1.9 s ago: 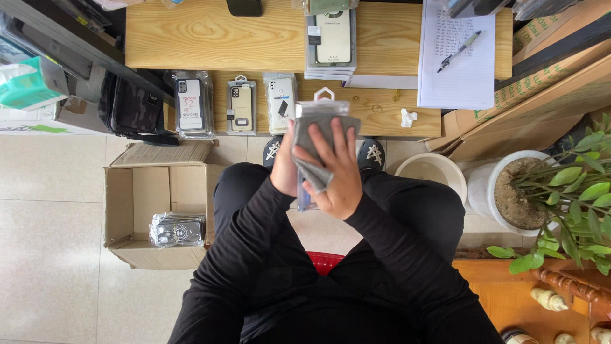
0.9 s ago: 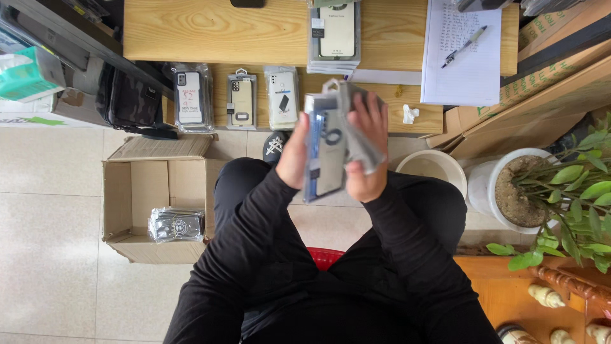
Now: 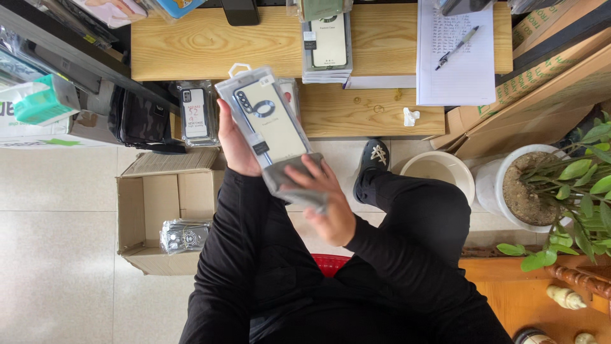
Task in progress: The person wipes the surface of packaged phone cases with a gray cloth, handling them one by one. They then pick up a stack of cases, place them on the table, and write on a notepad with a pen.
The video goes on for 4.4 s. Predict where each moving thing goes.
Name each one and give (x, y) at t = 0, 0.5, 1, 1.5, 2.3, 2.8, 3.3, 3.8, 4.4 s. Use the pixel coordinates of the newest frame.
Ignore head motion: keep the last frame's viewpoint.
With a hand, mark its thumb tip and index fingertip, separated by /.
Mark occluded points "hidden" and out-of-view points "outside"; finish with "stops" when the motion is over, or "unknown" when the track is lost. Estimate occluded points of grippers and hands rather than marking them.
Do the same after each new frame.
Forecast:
gray cloth: (294, 180) (390, 131) (329, 161) (351, 164) (332, 165) (334, 166) (345, 128) (305, 160) (335, 179)
boxed phone case with blue ring: (266, 119) (327, 147) (296, 134) (281, 120) (269, 116) (256, 118) (319, 145) (289, 133) (270, 128)
left hand: (222, 104)/(266, 87) (295, 119)/(306, 105) (266, 111)/(283, 114) (243, 106)/(257, 102) (225, 112)/(242, 97) (225, 114)/(253, 88) (342, 158)/(311, 111) (299, 119)/(265, 102) (269, 103)/(239, 99)
right hand: (307, 212)/(293, 190) (409, 151)/(404, 133) (338, 192)/(318, 157) (384, 160)/(378, 156) (341, 160)/(325, 140) (363, 153)/(362, 151) (341, 149)/(341, 119) (305, 179)/(300, 154) (358, 173)/(353, 176)

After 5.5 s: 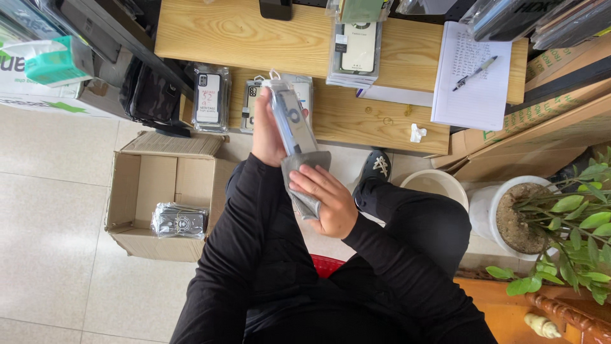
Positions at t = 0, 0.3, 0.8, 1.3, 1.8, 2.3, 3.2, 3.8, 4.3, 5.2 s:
gray cloth: (305, 180) (335, 181) (354, 133) (313, 179) (338, 187) (342, 189) (382, 156) (363, 155) (370, 129) (309, 183)
boxed phone case with blue ring: (295, 126) (279, 121) (342, 164) (282, 119) (290, 129) (292, 132) (314, 127) (309, 133) (346, 173) (293, 120)
left hand: (268, 96)/(286, 91) (241, 92)/(284, 90) (329, 122)/(358, 125) (236, 99)/(285, 82) (251, 155)/(256, 105) (264, 183)/(243, 111) (261, 129)/(282, 94) (285, 110)/(319, 104) (338, 133)/(363, 141) (250, 94)/(294, 78)
right hand: (295, 216)/(290, 187) (365, 173)/(358, 182) (334, 175)/(330, 131) (315, 216)/(292, 187) (362, 174)/(346, 153) (370, 175)/(346, 154) (370, 151)/(378, 135) (388, 148)/(384, 144) (352, 164)/(359, 119) (304, 227)/(284, 196)

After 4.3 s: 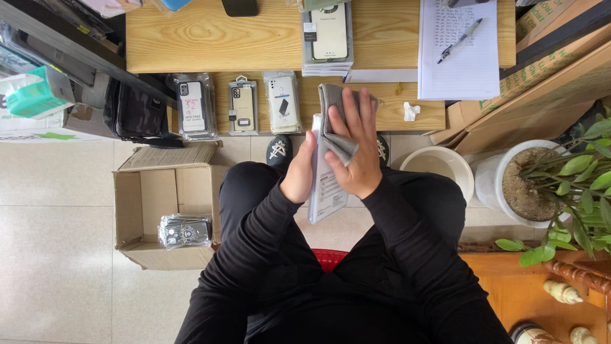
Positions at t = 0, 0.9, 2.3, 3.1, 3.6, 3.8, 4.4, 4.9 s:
gray cloth: (342, 119) (291, 183) (358, 131) (348, 148) (320, 142) (305, 163) (335, 175) (346, 165)
boxed phone case with blue ring: (327, 167) (266, 120) (345, 150) (294, 130) (316, 158) (303, 145) (240, 121) (288, 146)
left hand: (313, 127)/(341, 131) (214, 100)/(260, 76) (351, 195)/(339, 116) (257, 124)/(269, 81) (293, 119)/(320, 105) (262, 106)/(309, 97) (183, 125)/(198, 99) (230, 175)/(227, 119)
right hand: (329, 159)/(328, 111) (291, 228)/(267, 199) (368, 147)/(350, 105) (368, 130)/(360, 133) (302, 185)/(291, 146) (294, 205)/(277, 170) (361, 178)/(350, 164) (354, 151)/(327, 136)

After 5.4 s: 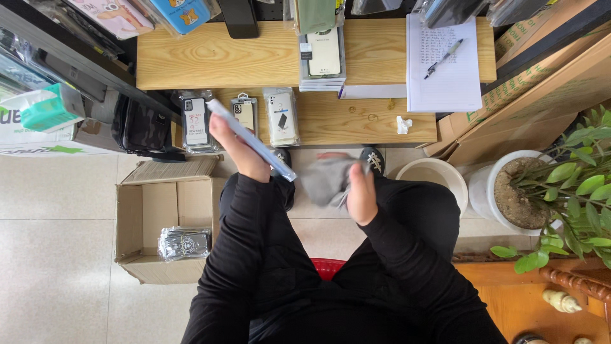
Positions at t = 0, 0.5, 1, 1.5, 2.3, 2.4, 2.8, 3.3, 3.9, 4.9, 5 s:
gray cloth: (329, 180) (343, 161) (385, 60) (372, 50) (374, 79) stops
boxed phone case with blue ring: (252, 140) (321, 100) (320, 55) (322, 48) (319, 126) (314, 165) (289, 249) (284, 259) (269, 272) (265, 264) (266, 265)
stack of packaged phone cases: (322, 55) (322, 55) (322, 55) (322, 55) (317, 133) (310, 168) (279, 235) (285, 248) (295, 267) (300, 254) (301, 255)
left hand: (220, 125)/(214, 120) (311, 120)/(293, 97) (305, 64)/(291, 46) (307, 48)/(292, 46) (321, 149)/(294, 130) (319, 194)/(285, 144) (282, 285)/(244, 212) (274, 248)/(292, 232) (272, 252)/(271, 268) (265, 232)/(275, 246) (267, 233)/(276, 247)
right hand: (362, 169)/(339, 165) (371, 129)/(363, 125) (414, 53)/(405, 56) (396, 59)/(415, 67) (323, 168)/(325, 137) (318, 203)/(316, 159) (284, 272)/(283, 255) (304, 300)/(332, 227) (327, 295)/(334, 267) (342, 281)/(349, 261) (344, 282)/(339, 269)

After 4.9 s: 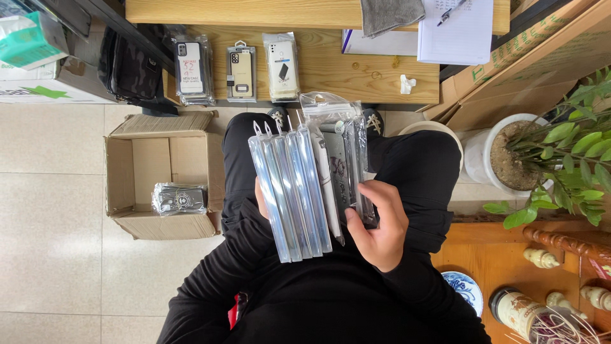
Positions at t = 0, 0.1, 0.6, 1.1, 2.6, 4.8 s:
boxed phone case with blue ring: (270, 199) (272, 199) (280, 197) (287, 195) (280, 188) (252, 151)
stack of packaged phone cases: (309, 183) (310, 184) (317, 180) (317, 180) (295, 169) (263, 125)
left hand: (267, 173)/(278, 187) (269, 173)/(279, 187) (274, 178)/(280, 191) (276, 173)/(284, 186) (272, 180)/(284, 179) (233, 148)/(248, 119)
right hand: (350, 211)/(359, 189) (352, 211)/(349, 196) (361, 214)/(350, 194) (350, 220)/(340, 197) (311, 226)/(326, 171) unknown

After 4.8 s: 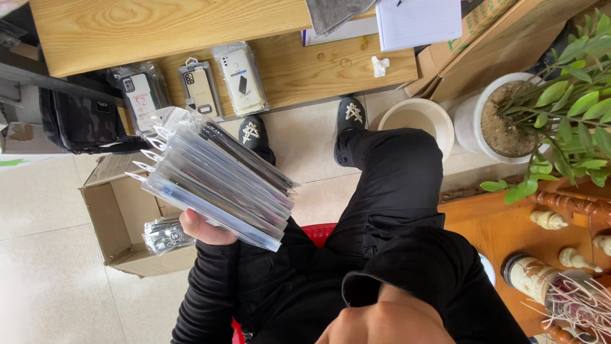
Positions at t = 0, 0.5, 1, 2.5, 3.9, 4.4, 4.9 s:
boxed phone case with blue ring: (212, 212) (199, 209) (170, 175) (217, 173) (275, 132) (248, 131) (230, 124)
stack of packaged phone cases: (218, 180) (208, 176) (179, 138) (226, 147) (300, 114) (273, 105) (268, 106)
left hand: (189, 215)/(198, 178) (179, 208)/(187, 177) (152, 177)/(161, 139) (196, 177)/(210, 163) (254, 123)/(267, 111) (228, 113)/(238, 93) (226, 94)/(231, 111)

